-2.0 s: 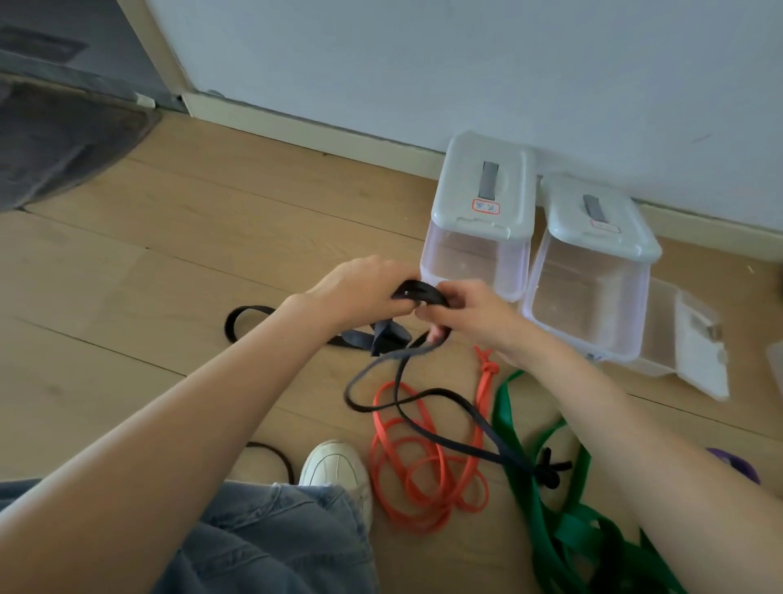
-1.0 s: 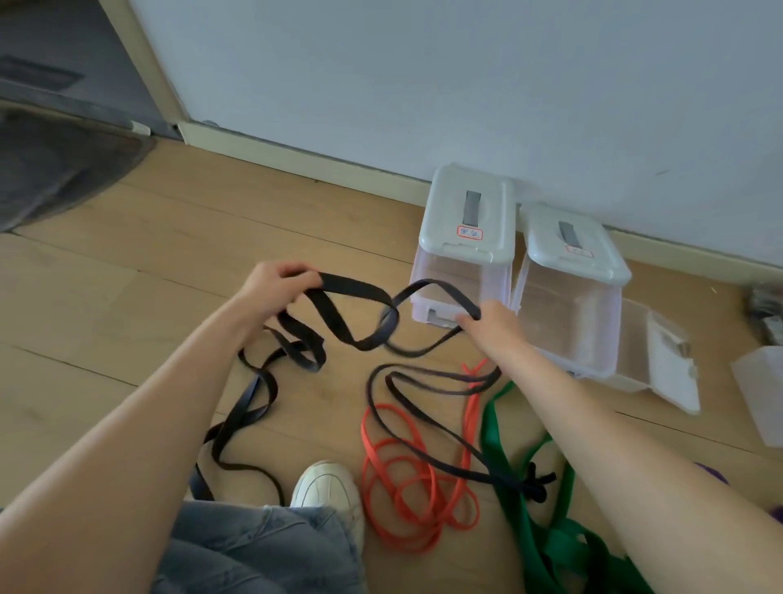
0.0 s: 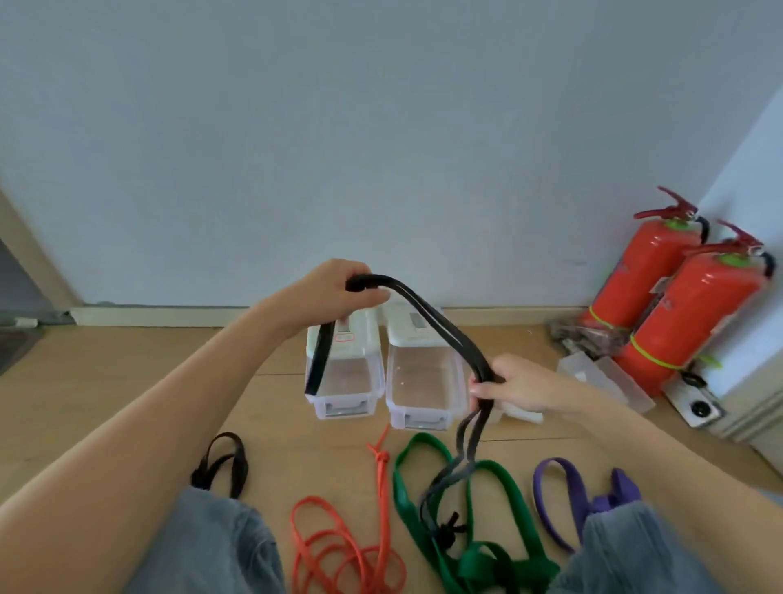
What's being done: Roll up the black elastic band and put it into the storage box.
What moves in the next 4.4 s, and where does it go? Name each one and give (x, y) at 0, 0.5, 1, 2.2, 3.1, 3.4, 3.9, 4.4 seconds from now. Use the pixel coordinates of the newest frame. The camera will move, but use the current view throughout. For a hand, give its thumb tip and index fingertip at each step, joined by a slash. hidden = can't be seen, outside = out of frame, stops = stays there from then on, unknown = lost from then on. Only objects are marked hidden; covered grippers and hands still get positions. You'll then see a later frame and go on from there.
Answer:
thin black knotted elastic band: (459, 343) (452, 385) (450, 323) (452, 395) (447, 426) (491, 392) (444, 417) (466, 432)
left hand: (393, 293)/(375, 302) (445, 349)/(436, 361) (371, 374)/(371, 376) (455, 378)/(444, 386) (456, 373)/(446, 383) (426, 386)/(414, 400) (446, 380)/(438, 394) (460, 387)/(448, 402)
right hand: (466, 392)/(469, 404) (449, 393)/(448, 388) (473, 327)/(460, 330) (445, 409)/(440, 389) (453, 406)/(439, 381) (485, 349)/(477, 350) (455, 385)/(444, 375) (443, 398)/(434, 380)

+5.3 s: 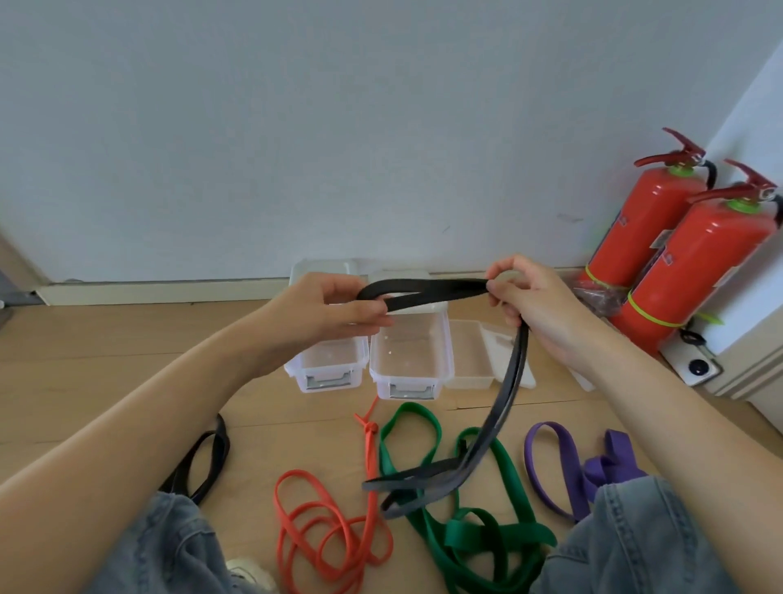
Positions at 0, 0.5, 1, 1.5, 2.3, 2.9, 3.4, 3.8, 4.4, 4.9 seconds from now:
thin black knotted elastic band: (511, 367) (494, 371) (470, 375) (482, 369) (434, 443) (438, 396) (445, 403) (454, 403) (432, 392) (442, 401)
left hand: (386, 307)/(396, 309) (335, 302)/(333, 307) (412, 333)/(427, 337) (364, 278)/(365, 278) (405, 329)/(404, 351) (409, 303)/(402, 283) (400, 295)/(398, 304) (409, 354)/(410, 346) (397, 325)/(403, 326) (405, 372)/(409, 372)
right hand: (488, 282)/(481, 281) (457, 295)/(455, 289) (438, 306)/(442, 298) (461, 330)/(466, 322) (435, 311)/(425, 304) (407, 321)/(418, 304) (404, 323)/(410, 305) (404, 341)/(393, 331) (399, 331)/(396, 310) (398, 369)/(408, 338)

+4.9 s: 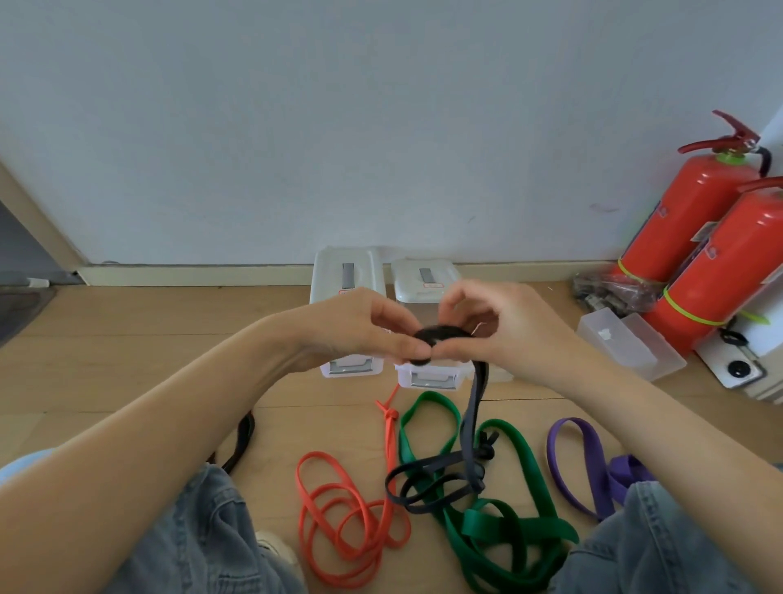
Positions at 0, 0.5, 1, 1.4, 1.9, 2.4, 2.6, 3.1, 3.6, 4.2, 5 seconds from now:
thin black knotted elastic band: (471, 386) (456, 356) (442, 311) (440, 288) (434, 304) (431, 286) (447, 310) (431, 263) (443, 320) (433, 272) (428, 287)
left hand: (434, 356)/(437, 356) (430, 322)/(434, 314) (423, 293)/(422, 290) (427, 286)/(434, 284) (434, 317)/(424, 312) (430, 301)/(429, 285) (439, 327)/(447, 314) (425, 274)/(431, 264) (437, 333)/(443, 326) (431, 290)/(438, 277) (413, 292)/(415, 279)
right hand: (426, 352)/(438, 322) (431, 322)/(439, 310) (445, 299)/(462, 283) (443, 296)/(455, 285) (439, 295)/(434, 269) (445, 291)/(452, 274) (443, 298)/(423, 281) (446, 278)/(464, 265) (440, 305)/(417, 286) (456, 278)/(463, 255) (461, 291)/(465, 269)

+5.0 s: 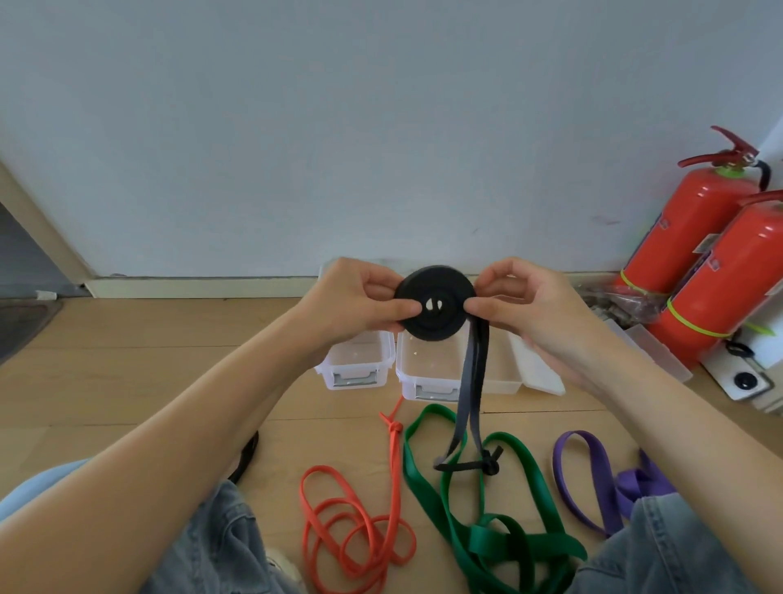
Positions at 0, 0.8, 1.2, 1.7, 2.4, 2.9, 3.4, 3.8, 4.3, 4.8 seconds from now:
thin black knotted elastic band: (436, 304) (420, 273) (425, 247) (432, 248) (429, 346) (428, 280) (441, 344) (419, 266) (440, 314) (402, 302)
left hand: (420, 309)/(422, 295) (410, 282)/(417, 264) (415, 254)/(422, 237) (418, 257)/(427, 241) (428, 346)/(438, 334) (419, 272)/(428, 260) (437, 341)/(447, 333) (406, 263)/(415, 258) (436, 311)/(446, 297) (395, 250)/(400, 254)
right hand: (468, 308)/(472, 286) (461, 308)/(468, 287) (442, 293)/(456, 267) (461, 278)/(454, 263) (439, 330)/(443, 306) (463, 285)/(471, 272) (441, 319)/(434, 295) (473, 283)/(478, 262) (460, 294)/(467, 274) (442, 319)/(452, 304)

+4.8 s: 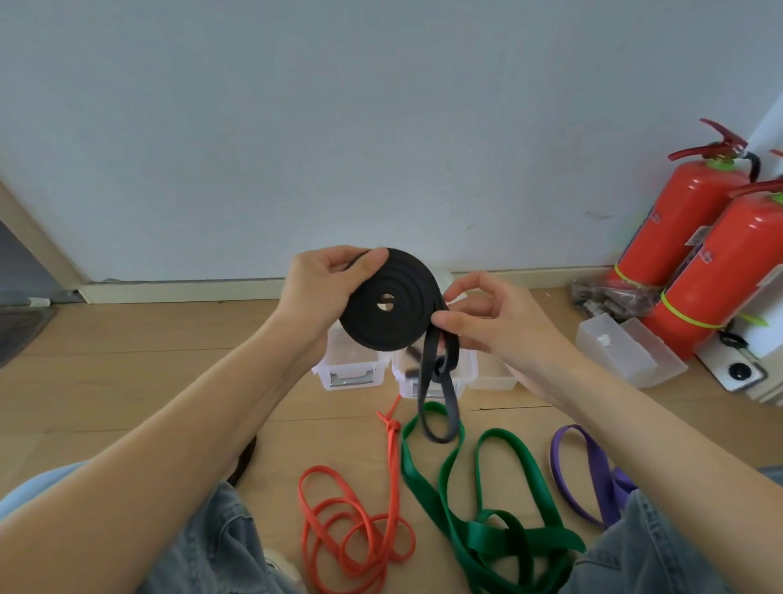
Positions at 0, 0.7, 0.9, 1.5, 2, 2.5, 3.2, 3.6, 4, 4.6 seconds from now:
thin black knotted elastic band: (391, 300) (394, 322) (385, 304) (406, 314) (376, 308) (381, 290) (390, 291) (383, 289) (386, 284) (390, 285)
left hand: (384, 248)/(389, 253) (403, 273)/(409, 277) (386, 255)/(395, 259) (399, 261)/(404, 255) (388, 252)/(400, 249) (381, 236)/(392, 228) (381, 236)/(390, 230) (365, 235)/(374, 233) stops
right hand: (432, 317)/(442, 301) (431, 310)/(449, 298) (431, 311)/(448, 298) (440, 314)/(443, 290) (456, 309)/(457, 299) (481, 266)/(474, 257) (473, 274)/(470, 258) (437, 296)/(438, 286) (448, 284)/(451, 260) (452, 274)/(448, 263)

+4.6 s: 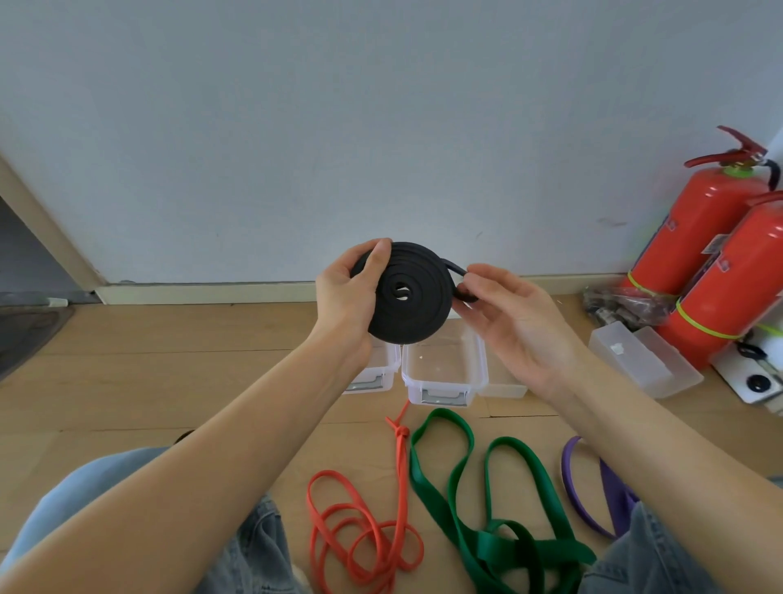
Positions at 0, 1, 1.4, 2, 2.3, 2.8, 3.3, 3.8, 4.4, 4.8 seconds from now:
thin black knotted elastic band: (405, 293) (363, 283) (367, 344) (362, 360) (352, 373) (347, 384) (341, 375) stops
wide black elastic band: (185, 436) (185, 436) (185, 436) (185, 436) (185, 436) (185, 436) (185, 436) (217, 469) (273, 447) (372, 413)
left hand: (384, 239)/(392, 238) (336, 244)/(340, 243) (338, 314)/(339, 310) (316, 372)/(321, 343) (321, 348)/(325, 329) (310, 357)/(319, 336) (270, 401)/(278, 379) (237, 486)/(228, 471) (289, 402)/(304, 389) (437, 389)/(443, 309)
right hand: (468, 282)/(464, 271) (381, 274)/(394, 267) (383, 338)/(382, 330) (376, 352)/(375, 347) (367, 361)/(369, 358) (366, 375)/(364, 377) (364, 363)/(357, 361) (284, 432)/(269, 423) (320, 412)/(320, 395) (439, 347)/(421, 324)

